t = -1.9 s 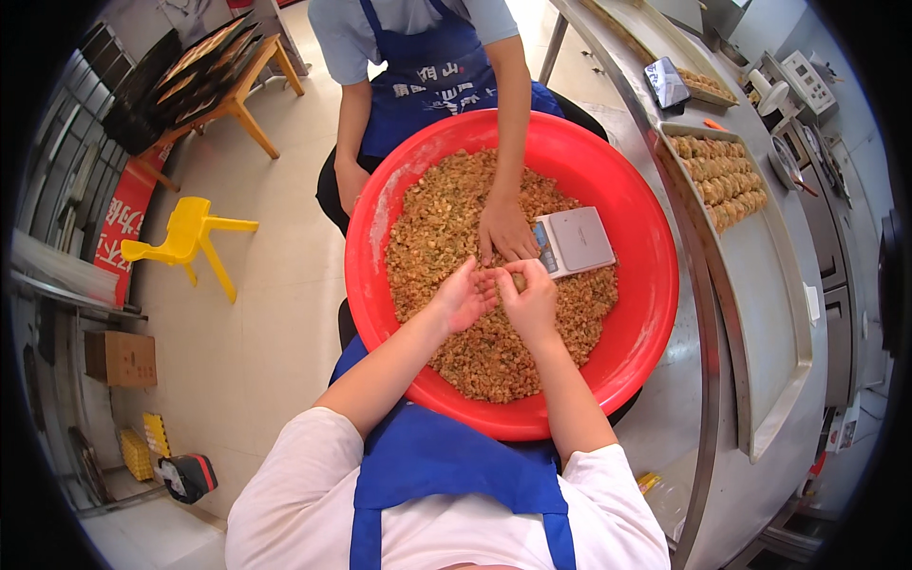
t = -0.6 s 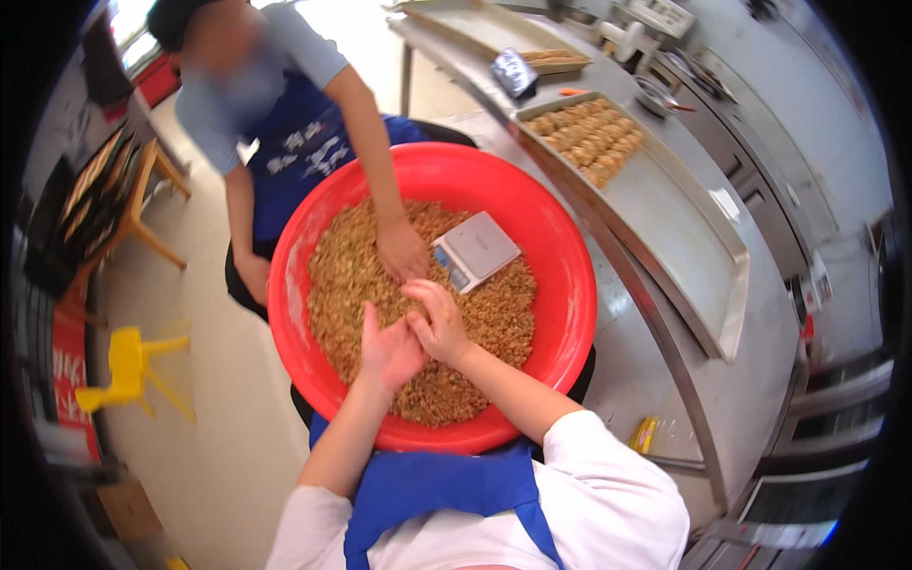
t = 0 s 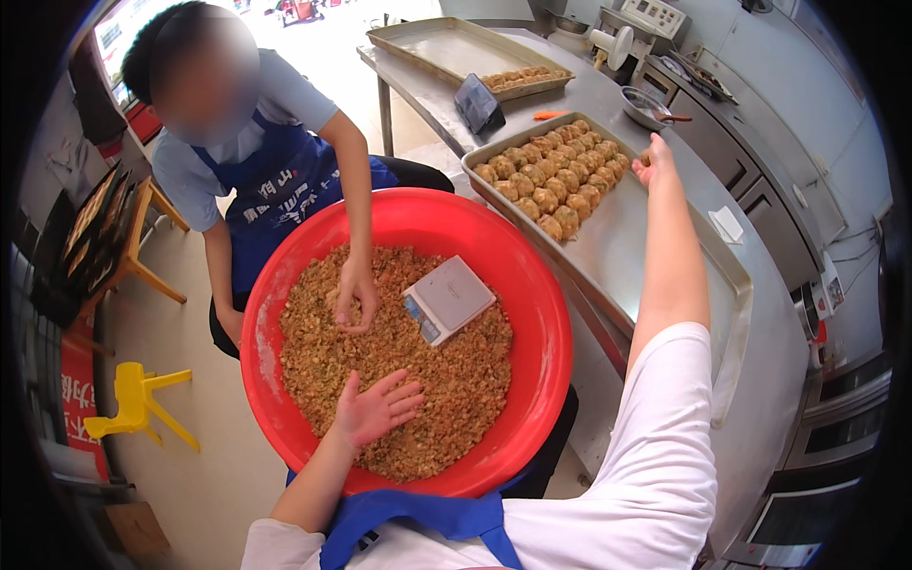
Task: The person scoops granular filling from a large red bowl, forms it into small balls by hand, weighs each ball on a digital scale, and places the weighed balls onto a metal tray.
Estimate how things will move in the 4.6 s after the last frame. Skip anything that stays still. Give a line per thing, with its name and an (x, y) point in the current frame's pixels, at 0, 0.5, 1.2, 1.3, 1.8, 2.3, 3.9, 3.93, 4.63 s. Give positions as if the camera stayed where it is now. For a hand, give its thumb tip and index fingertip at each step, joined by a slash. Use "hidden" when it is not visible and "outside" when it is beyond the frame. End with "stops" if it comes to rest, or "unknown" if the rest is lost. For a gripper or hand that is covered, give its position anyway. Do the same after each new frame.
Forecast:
ball of brown filling: (646, 157) (617, 172) (641, 166) (623, 161) stops
left hand: (353, 368)/(409, 372) (362, 375)/(397, 378) (369, 373)/(392, 377) (363, 375)/(386, 378) (370, 374)/(390, 375) (370, 374)/(387, 375) (356, 382)/(358, 374) (358, 384)/(360, 376) (345, 369)/(349, 360)
right hand: (651, 130)/(642, 144) (613, 153)/(622, 159) (624, 143)/(628, 155) (621, 133)/(619, 149) (574, 177)/(580, 170) (594, 206)/(588, 197) (340, 427)/(340, 419) (341, 427)/(340, 419) (335, 351)/(334, 342)

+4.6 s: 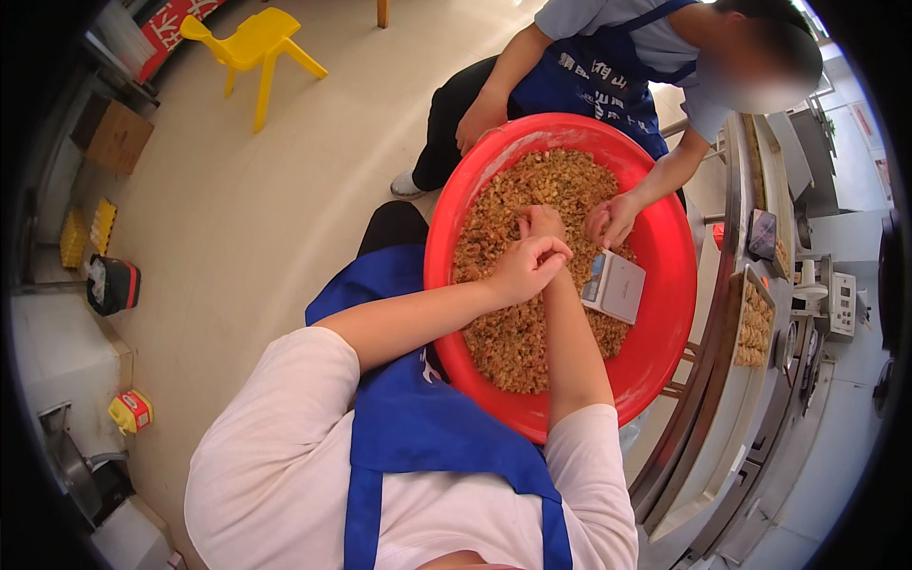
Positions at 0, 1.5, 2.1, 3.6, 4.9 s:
ball of brown filling: hidden hidden (563, 298) (527, 270) (526, 267)
left hand: (559, 258)/(565, 255) (529, 232)/(549, 257) (548, 253)/(569, 300) (531, 227)/(529, 249) (531, 231)/(525, 246)
right hand: (522, 220)/(528, 214) (525, 269)/(547, 245) (551, 274)/(554, 285) (555, 273)/(552, 272) (550, 273)/(548, 267)

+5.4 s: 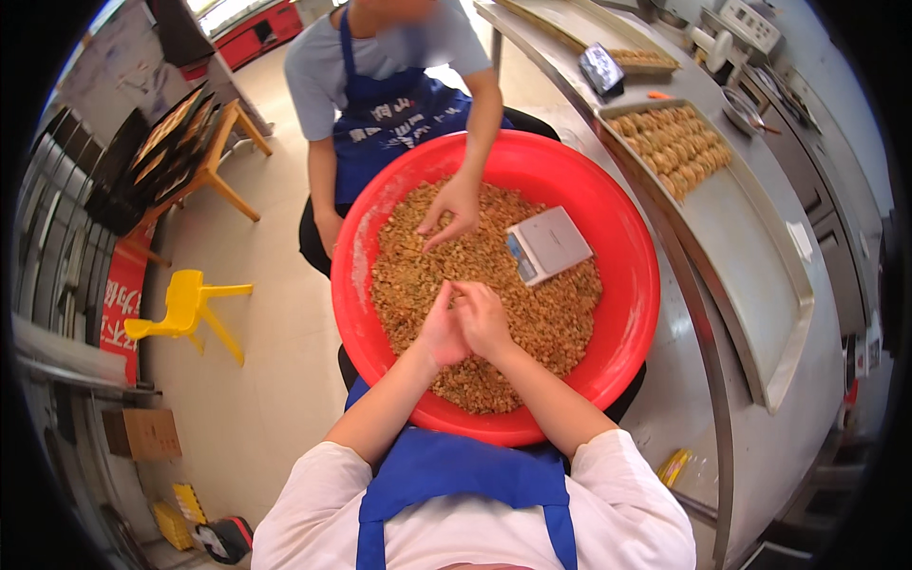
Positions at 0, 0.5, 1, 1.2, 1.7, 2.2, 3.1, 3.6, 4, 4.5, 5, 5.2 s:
ball of brown filling: (504, 274) (554, 243) (556, 245) (556, 245) (548, 247) (451, 316) (461, 301) (461, 311) (478, 304) (581, 262) (667, 223) (694, 210)
left hand: (447, 282)/(492, 297) (498, 313)/(500, 307) (490, 363)/(489, 355) (496, 355)/(489, 353) (499, 330)/(498, 321) (437, 282)/(454, 294) (462, 297)/(466, 271) (448, 281)/(468, 279) (435, 279)/(492, 297) (438, 279)/(490, 296) (472, 283)/(509, 297) (475, 288)/(499, 297)
right hand: (468, 288)/(464, 289) (553, 231)/(561, 228) (500, 302)/(505, 296) (492, 317)/(495, 310) (548, 251)/(544, 236) (450, 321)/(450, 311) (482, 283)/(482, 284) (488, 282)/(488, 279) (470, 291)/(471, 294) (458, 299)/(461, 297) (699, 174)/(696, 169) (705, 169)/(689, 182)

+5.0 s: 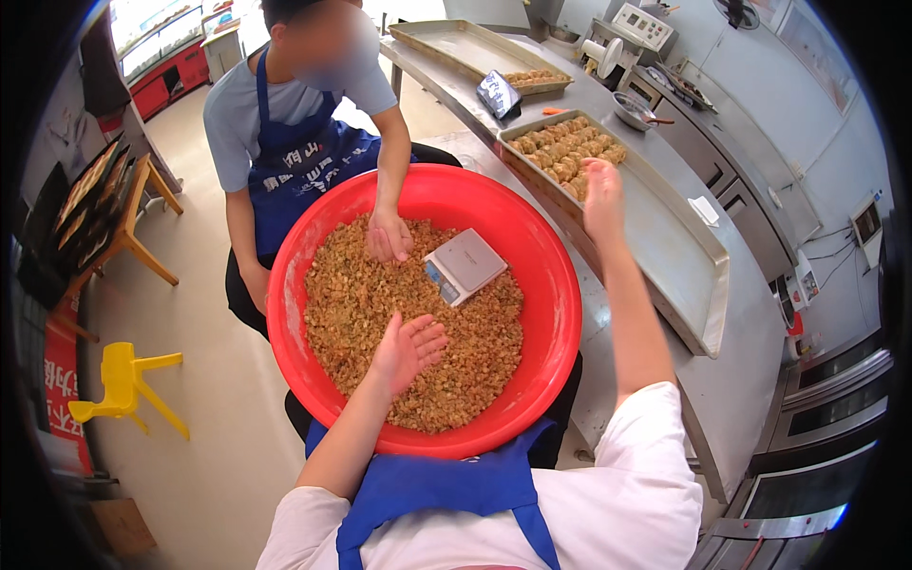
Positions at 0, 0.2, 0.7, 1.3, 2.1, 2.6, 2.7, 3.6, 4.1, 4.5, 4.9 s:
ball of brown filling: (565, 219) (588, 202) (579, 202) stops
ball of brown filling: hidden hidden hidden hidden (374, 337) (389, 341) (394, 338) (387, 341) (371, 340) (374, 341) (380, 334)
left hand: (396, 311)/(432, 318) (399, 316)/(423, 320) (383, 307)/(392, 305) (387, 318)/(392, 315) (360, 318)/(392, 318) (364, 320)/(392, 324) (367, 317)/(417, 318) (360, 322)/(386, 321) (345, 320)/(375, 322) (346, 317)/(364, 327) (358, 318)/(404, 320)
right hand: (588, 169)/(584, 167) (593, 165)/(580, 179) (449, 283)/(444, 276) (394, 386)/(398, 368) (370, 347)/(370, 326) (394, 321)/(394, 318) (388, 327)/(390, 322) (392, 322)/(391, 318) (377, 341)/(378, 330) (381, 333)/(380, 325) (378, 325)/(382, 329)

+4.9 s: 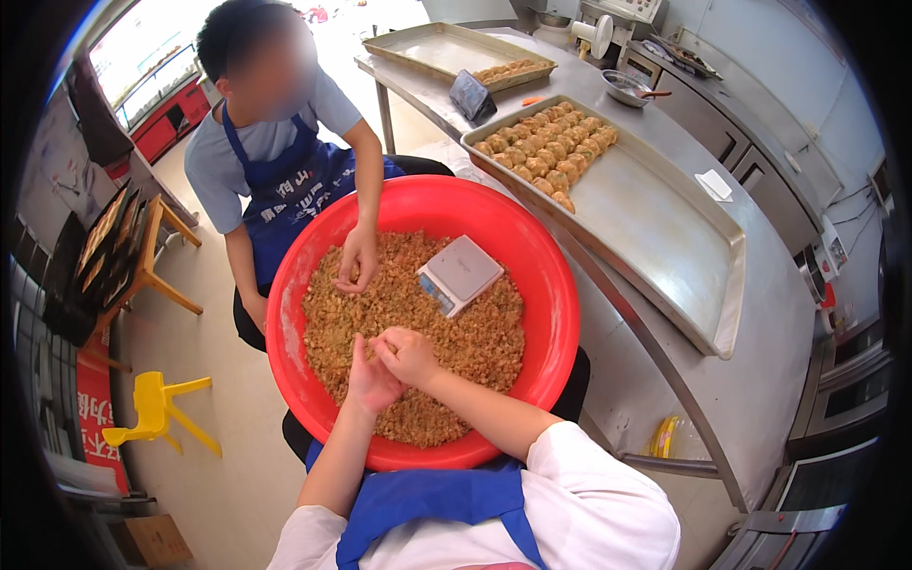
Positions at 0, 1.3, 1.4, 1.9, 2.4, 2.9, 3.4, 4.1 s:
ball of brown filling: (373, 351) (459, 273) (464, 269) (465, 273) (465, 273) (435, 293) (376, 348) hidden
left hand: (356, 336)/(403, 334) (389, 336)/(409, 339) (408, 340)/(414, 340) (436, 396)/(441, 383) (433, 388)/(434, 377) (426, 358)/(432, 355) (364, 337)/(396, 331) (364, 336)/(374, 350)
right hand: (373, 342)/(379, 345) (441, 266)/(447, 268) (460, 262)/(470, 257) (413, 342)/(415, 335) (417, 310)/(422, 298) (428, 296)/(430, 284) (385, 357)/(377, 335) (379, 367)/(374, 361)

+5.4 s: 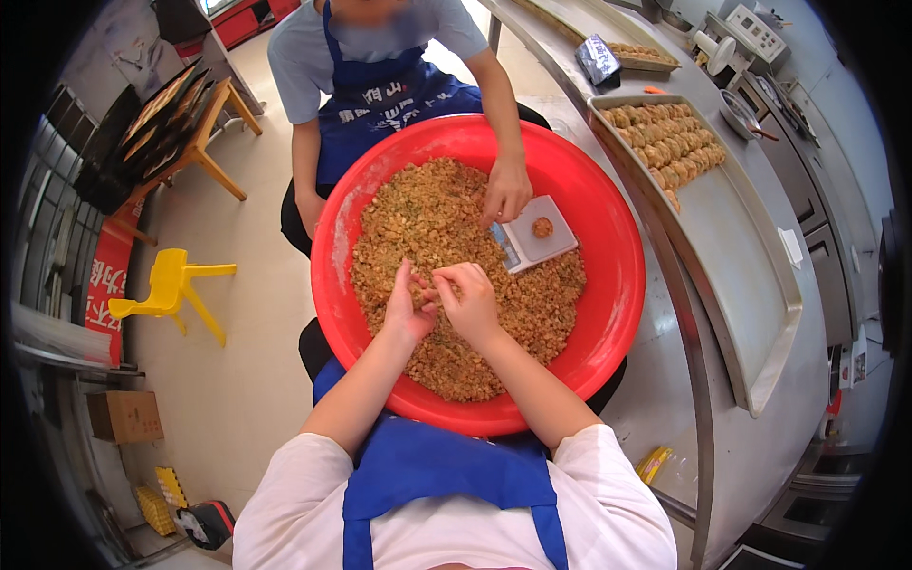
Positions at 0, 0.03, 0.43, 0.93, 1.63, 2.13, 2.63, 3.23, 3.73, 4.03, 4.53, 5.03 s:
ball of brown filling: (422, 291) (423, 291) hidden hidden (537, 240) (537, 240) (440, 289) (437, 301) (538, 233) stops
left hand: (408, 262)/(421, 278) (408, 262)/(426, 276) (423, 263)/(472, 276) (455, 280)/(482, 292) (473, 356)/(480, 339) (465, 349)/(472, 343) (425, 256)/(451, 264) (429, 269)/(442, 279) (483, 306)/(481, 292) (468, 349)/(474, 329) (477, 368)/(484, 360) (472, 297)/(481, 295)
right hand: (440, 282)/(442, 276) (442, 281)/(444, 274) (448, 275)/(448, 277) (498, 243)/(506, 246) (475, 292)/(480, 291) (489, 274)/(493, 264) (452, 285)/(453, 273) (460, 281)/(463, 273) (531, 223)/(534, 224) (560, 218)/(565, 212) (571, 225)/(572, 222) (531, 244)/(537, 224)

